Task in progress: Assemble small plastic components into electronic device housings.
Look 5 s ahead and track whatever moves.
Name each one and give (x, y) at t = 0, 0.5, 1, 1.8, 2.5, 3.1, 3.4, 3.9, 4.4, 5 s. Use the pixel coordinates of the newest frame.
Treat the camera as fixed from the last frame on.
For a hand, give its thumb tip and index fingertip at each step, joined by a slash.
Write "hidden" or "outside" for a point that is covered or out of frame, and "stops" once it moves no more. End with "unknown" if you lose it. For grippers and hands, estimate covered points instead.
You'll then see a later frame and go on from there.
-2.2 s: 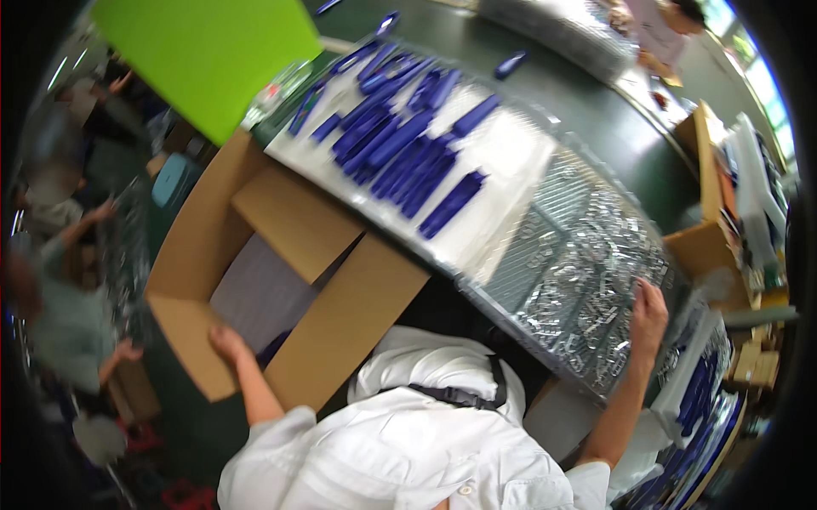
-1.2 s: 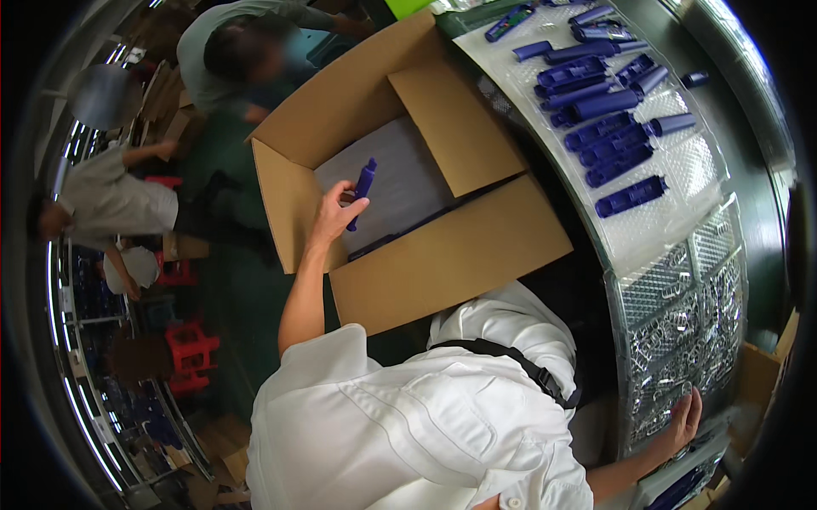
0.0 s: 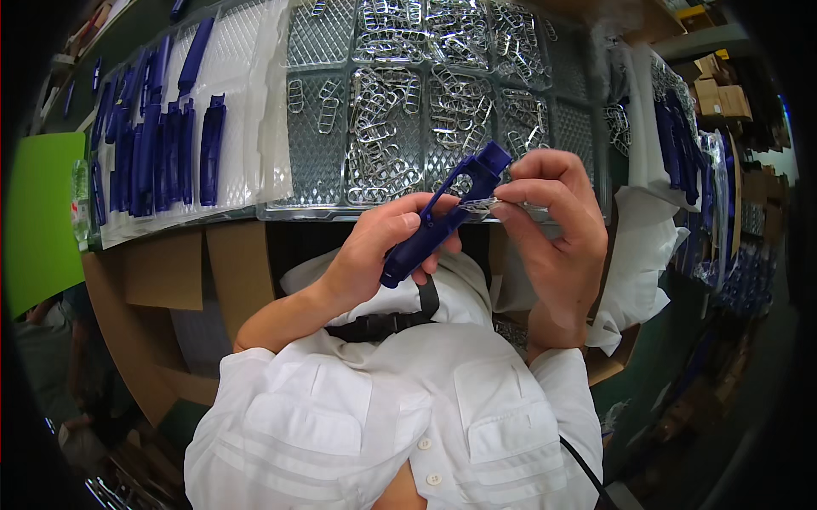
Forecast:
blue plastic housing: (444, 214) (448, 213) (459, 205) (456, 204) (451, 190) (446, 198) (440, 199) (456, 198) (451, 203) (459, 224)
chrome oval grille insert: (477, 205) (443, 218) (452, 215) hidden hidden (470, 213) (458, 208) (465, 204) (455, 209) (458, 247)
left hand: (412, 213)/(451, 197) (430, 241)/(452, 221) (440, 224)/(450, 216) (448, 228)/(450, 208) (417, 219)/(430, 178) (434, 237)/(442, 193) (428, 242)/(442, 194) (434, 227)/(451, 195) (433, 224)/(450, 204) (431, 252)/(441, 207)
right hand: (500, 203)/(506, 192) (463, 205)/(472, 197) (463, 198)/(481, 163) (472, 215)/(488, 206) (496, 228)/(510, 209) (473, 216)/(498, 187) (461, 228)/(486, 185) (477, 206)/(495, 174) (472, 202)/(478, 177) (480, 248)/(497, 235)

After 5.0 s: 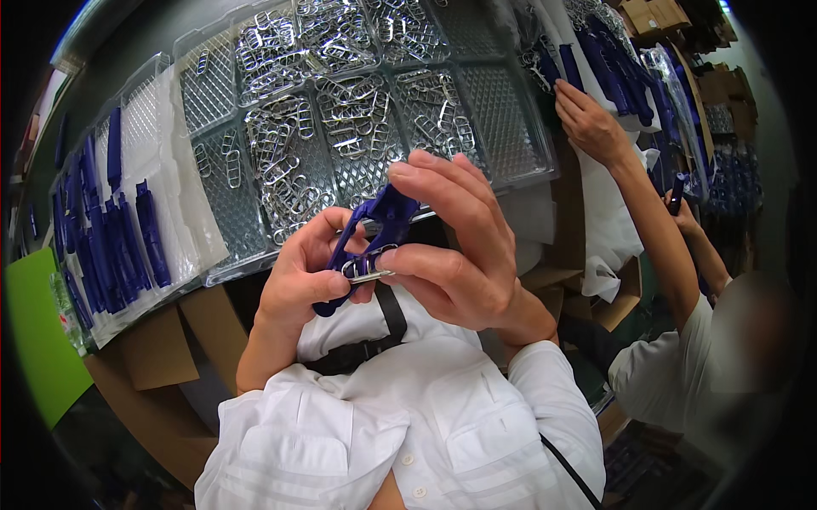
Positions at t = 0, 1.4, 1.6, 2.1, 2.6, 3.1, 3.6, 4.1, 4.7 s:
blue plastic housing: (366, 242) (381, 215) (383, 212) (366, 227) (379, 217) (393, 255) (360, 258) (331, 215) (546, 167)
chrome oval grille insert: (365, 270) (373, 225) (373, 222) (360, 239) (381, 238) (407, 237) (382, 247) (345, 200) (558, 172)
left hand: (349, 279)/(353, 226) (364, 253)/(382, 216) (363, 250)/(379, 217) (359, 245)/(359, 230) (363, 232)/(371, 235) (369, 301)/(360, 239) (347, 299)/(326, 249) (337, 263)/(297, 209) (438, 283)/(462, 216)
right hand: (395, 261)/(398, 247) (390, 203)/(397, 198) (394, 202)/(401, 198) (381, 210)/(391, 188) (386, 209)/(391, 194) (431, 229)/(428, 193) (392, 239)/(384, 200) (379, 207)/(338, 146) (547, 177)/(546, 147)

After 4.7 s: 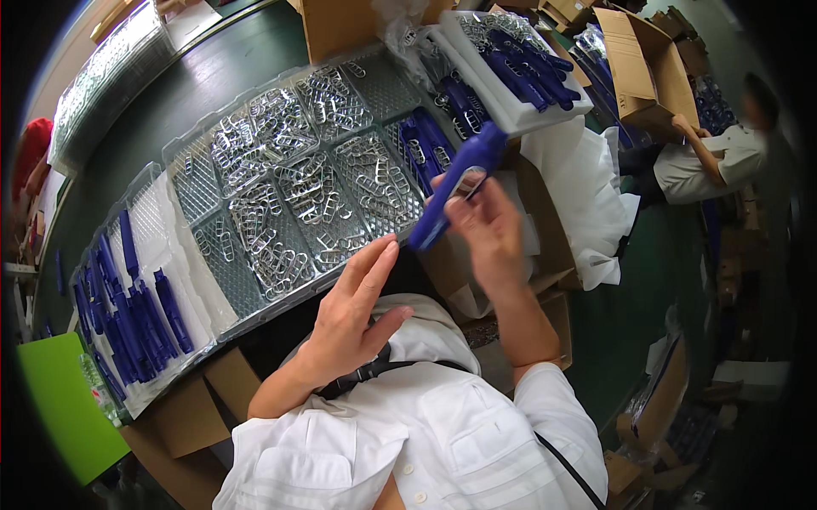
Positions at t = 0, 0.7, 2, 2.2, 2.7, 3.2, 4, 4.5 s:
blue plastic housing: hidden hidden hidden hidden hidden hidden (244, 334) (279, 269)
chrome oval grille insert: hidden hidden hidden (327, 203) (333, 203) (334, 180) (344, 179) (347, 225)
left hand: (395, 303)/(391, 244) (187, 407)/(176, 390) (233, 368)/(221, 365) (240, 378)/(229, 368) (245, 390)/(235, 383) (239, 408)/(231, 407) (264, 369)/(219, 339) (250, 300)/(295, 278)
right hand: (456, 193)/(453, 170) (509, 76)/(517, 62) (356, 166)/(359, 160) (324, 201)/(318, 193) (338, 197)/(332, 193) (339, 179)/(335, 177) (343, 183)/(346, 178) (357, 225)/(348, 208)

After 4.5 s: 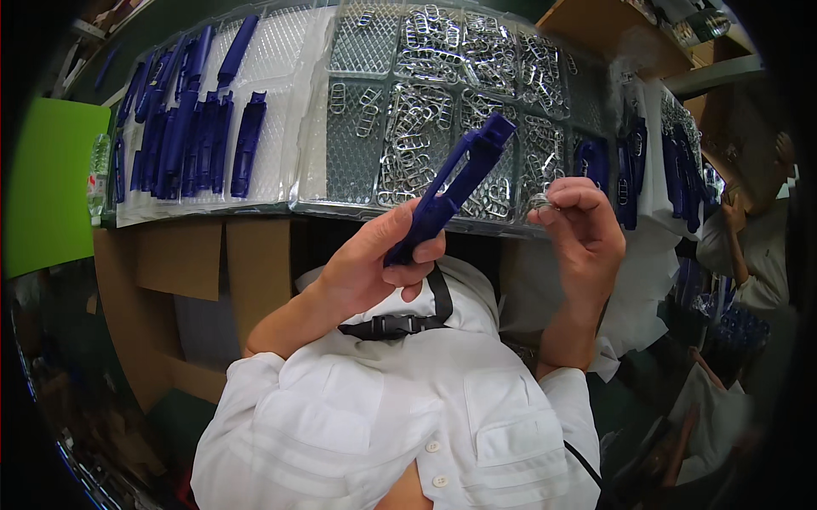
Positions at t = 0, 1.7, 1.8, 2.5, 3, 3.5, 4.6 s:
blue plastic housing: (447, 191) (492, 210) (492, 212) (507, 233) (489, 233) (484, 228) (524, 229)
chrome oval grille insert: (540, 201) (487, 217) (485, 218) (496, 223) (505, 228) (500, 221) (530, 216)
left hand: (392, 200)/(451, 210) (475, 232)/(475, 229) (476, 231)/(474, 230) (474, 255)/(485, 223) (457, 263)/(467, 214) (455, 263)/(460, 212) (500, 330)/(496, 245)
right hand: (546, 207)/(556, 191) (497, 206)/(518, 185) (497, 206)/(517, 186) (535, 221)/(555, 181) (544, 231)/(543, 151) (541, 214)/(528, 141) (575, 174)/(531, 123)

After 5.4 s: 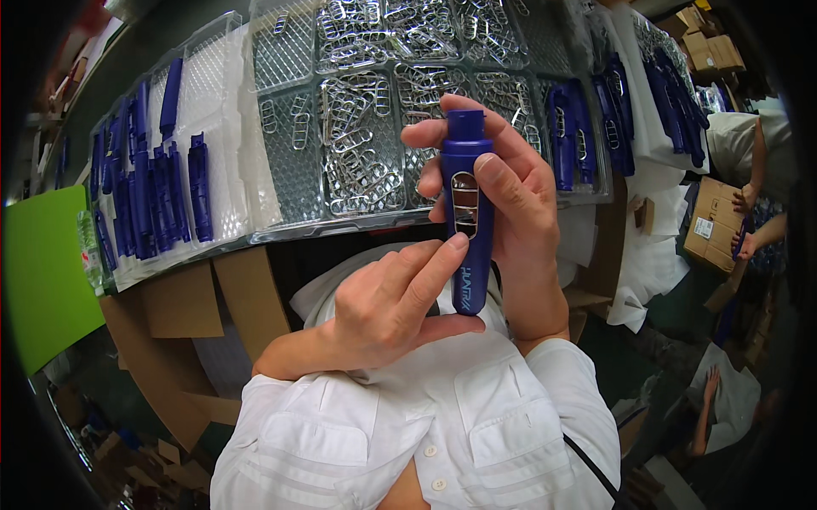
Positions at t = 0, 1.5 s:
blue plastic housing: (467, 213) (471, 240)
chrome oval grille insert: (465, 204) (481, 234)
left hand: (474, 325)/(459, 235) (460, 246)/(474, 230)
right hand: (496, 147)/(447, 96) (520, 215)/(521, 153)

